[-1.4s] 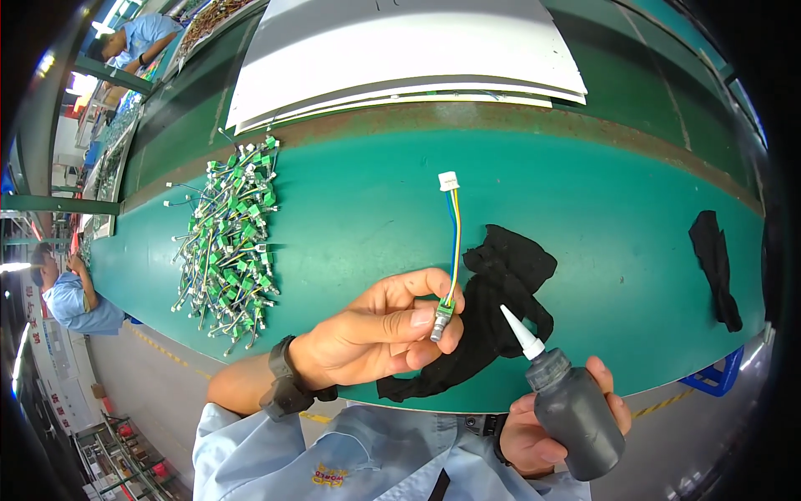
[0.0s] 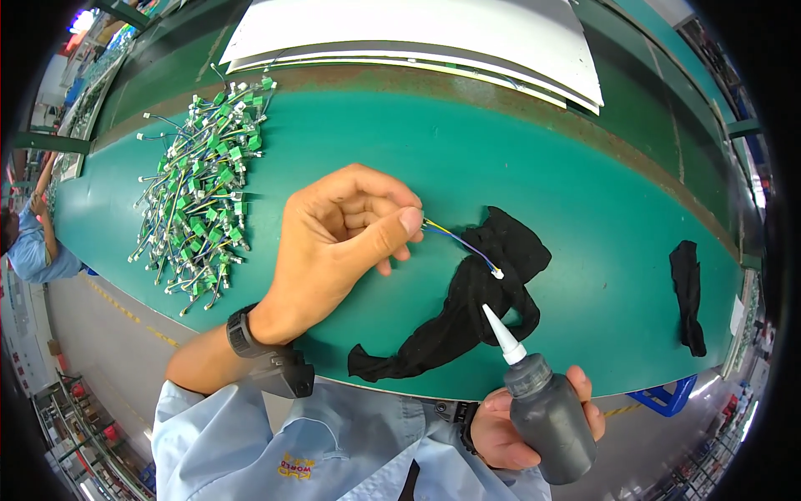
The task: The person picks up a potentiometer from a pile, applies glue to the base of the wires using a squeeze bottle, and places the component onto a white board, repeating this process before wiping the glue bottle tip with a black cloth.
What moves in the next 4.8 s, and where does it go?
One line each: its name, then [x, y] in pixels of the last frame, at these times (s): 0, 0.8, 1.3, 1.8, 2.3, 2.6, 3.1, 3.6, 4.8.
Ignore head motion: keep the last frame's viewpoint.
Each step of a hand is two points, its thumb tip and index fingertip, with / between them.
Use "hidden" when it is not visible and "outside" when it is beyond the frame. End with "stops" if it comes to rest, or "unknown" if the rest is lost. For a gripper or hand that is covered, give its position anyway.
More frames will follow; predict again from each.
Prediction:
green potentiometer with wires and white connector: [423, 223] [454, 278] [458, 288] stops
dark glue squeeze bottle with white nozzle: [547, 413] [530, 419] [528, 416] [525, 415] [526, 415] [526, 415] [528, 415] [530, 414] [539, 413]
left hand: [410, 215]/[411, 205] [438, 275]/[451, 261] [447, 285]/[453, 269] [445, 285]/[451, 269] [447, 284]/[453, 270] [442, 286]/[454, 271] [442, 287]/[456, 271] [440, 285]/[457, 271] [434, 277]/[464, 272]
right hand: [523, 468]/[588, 402] [502, 469]/[578, 435] [502, 468]/[575, 426] [498, 455]/[569, 413] [500, 467]/[571, 426] [504, 465]/[572, 416] [501, 469]/[574, 425] [507, 463]/[569, 411] [504, 459]/[578, 417]

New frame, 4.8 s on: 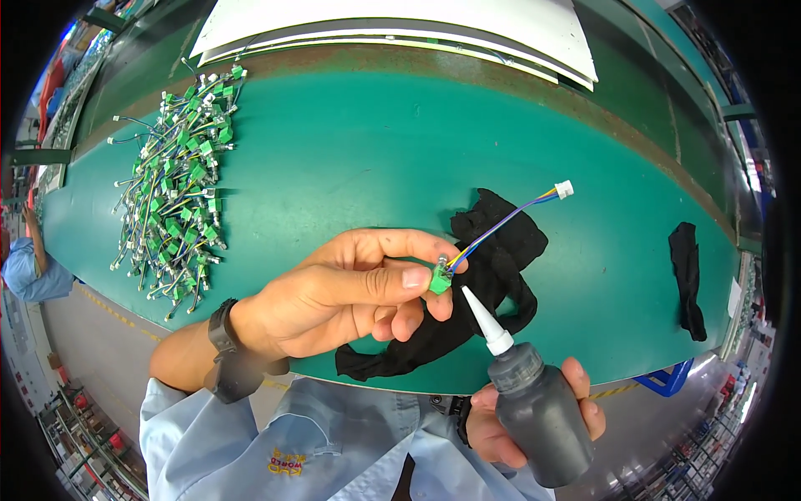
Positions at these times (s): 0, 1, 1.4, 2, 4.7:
green potentiometer with wires and white connector: [441, 279] [441, 284] [442, 284] [451, 289] [410, 278]
left hand: [420, 269]/[454, 261] [427, 277]/[462, 268] [427, 276]/[461, 265] [431, 278]/[465, 266] [388, 287]/[406, 299]
right hand: [504, 458]/[581, 414] [507, 441]/[591, 403] [513, 468]/[585, 421] [511, 473]/[595, 418] [538, 460]/[593, 388]

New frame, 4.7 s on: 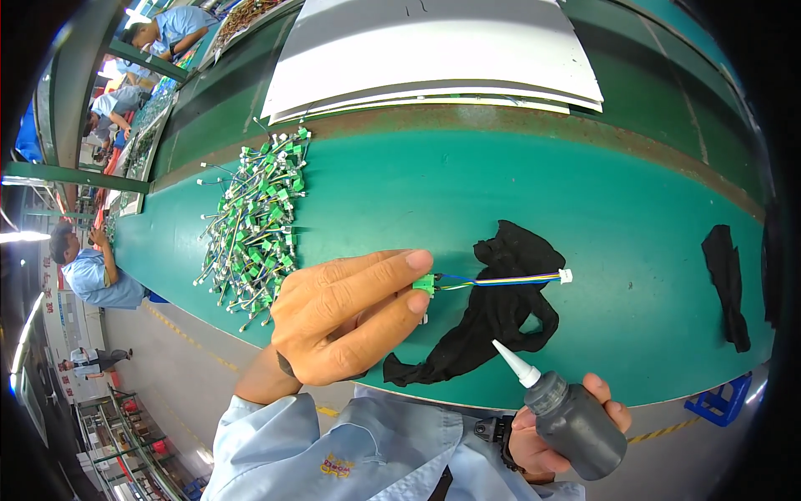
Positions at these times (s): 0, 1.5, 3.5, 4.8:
green potentiometer with wires and white connector: [425, 284] [443, 279] [455, 287] [454, 289]
dark glue squeeze bottle with white nozzle: [572, 421] [539, 426] [541, 416] [545, 417]
left hand: [414, 294]/[415, 294] [432, 299]/[415, 260] [441, 307]/[429, 269] [443, 311]/[427, 270]
right hand: [556, 473]/[617, 403] [506, 430]/[557, 469] [520, 408]/[536, 498] [518, 454]/[597, 485]

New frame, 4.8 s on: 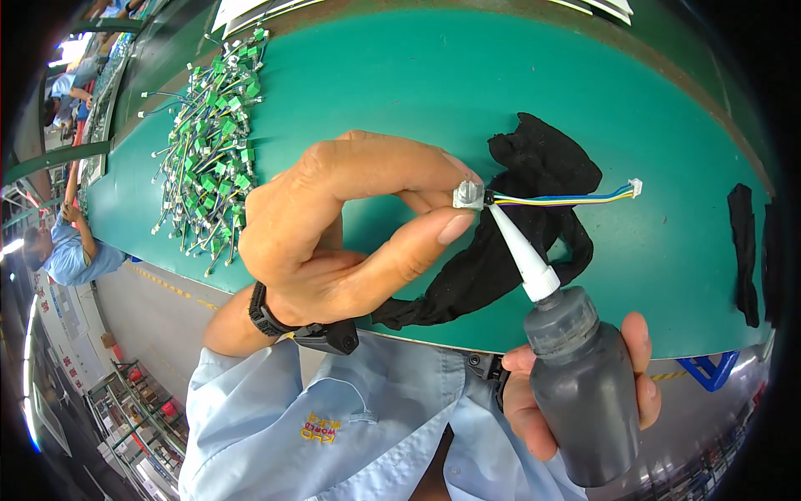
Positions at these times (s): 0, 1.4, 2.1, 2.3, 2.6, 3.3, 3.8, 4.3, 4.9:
green potentiometer with wires and white connector: [473, 195] [458, 175] [440, 139] [443, 141] [458, 161] [443, 175] [447, 183] stops
dark glue squeeze bottle with white nozzle: [579, 378] [580, 381] [581, 389] [584, 388] [574, 387] [558, 400] [551, 394] stops
left hand: [454, 230]/[430, 164] [440, 198]/[417, 140] [392, 134]/[445, 130] [399, 137]/[452, 133] [418, 151]/[468, 147] [425, 169]/[464, 160] [424, 190]/[459, 172] [429, 195]/[462, 177] [431, 202]/[463, 179]
right hand: [547, 425]/[631, 468] [538, 397]/[627, 456] [545, 453]/[636, 395] [546, 457]/[645, 398] [531, 446]/[626, 439] [508, 441]/[600, 446] [492, 441]/[585, 432] [496, 439]/[591, 419] [488, 442]/[583, 416]

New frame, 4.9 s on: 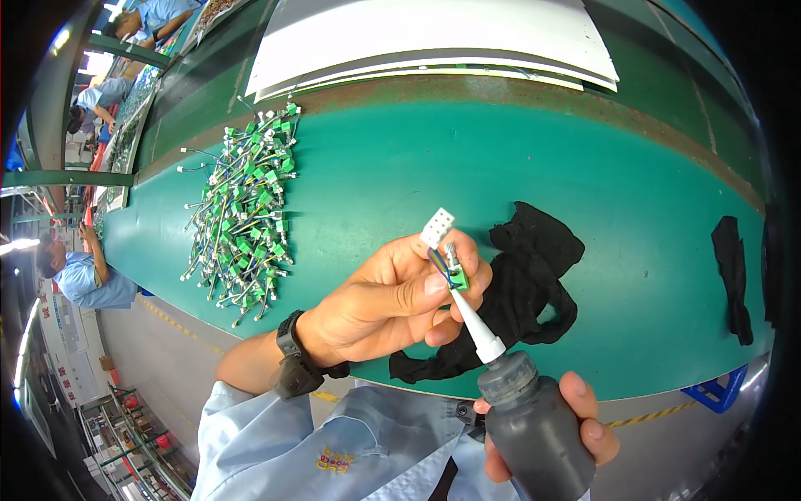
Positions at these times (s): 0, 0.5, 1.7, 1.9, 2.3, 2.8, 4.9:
green potentiometer with wires and white connector: [457, 277] [458, 278] [475, 291] [487, 296] [471, 292] [480, 286] hidden
dark glue squeeze bottle with white nozzle: [533, 426] [531, 427] [646, 438] [656, 427] [652, 427] [649, 431] [601, 394]
left hand: [443, 289]/[467, 267] [444, 286]/[469, 267] [454, 307]/[457, 276] [464, 311]/[468, 281] [455, 318]/[462, 282] [461, 293]/[451, 271] unknown
right hand: [488, 469]/[564, 442] [481, 456]/[531, 459] [619, 498]/[682, 428] [625, 487]/[685, 391] [631, 493]/[681, 413] [622, 490]/[680, 413] [605, 450]/[612, 365]

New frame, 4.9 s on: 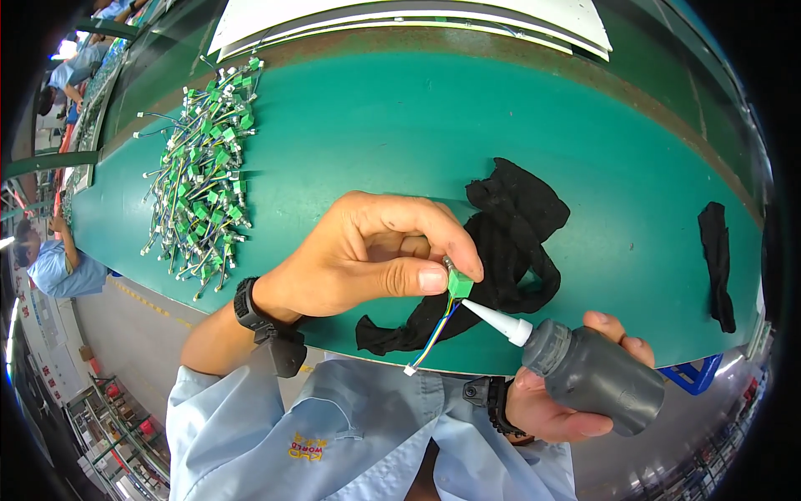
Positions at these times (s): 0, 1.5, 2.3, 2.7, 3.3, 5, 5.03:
green potentiometer with wires and white connector: hidden [439, 276] [437, 281] [440, 277] [431, 222] [370, 189] [372, 189]
dark glue squeeze bottle with white nozzle: [588, 372] [607, 373] [606, 370] [607, 368] [612, 358] stops
right hand: [593, 431]/[600, 341] [615, 425]/[651, 354] [609, 419]/[648, 349] [615, 417]/[649, 347] [630, 407]/[642, 330] [640, 407]/[650, 334] [634, 419]/[649, 338]

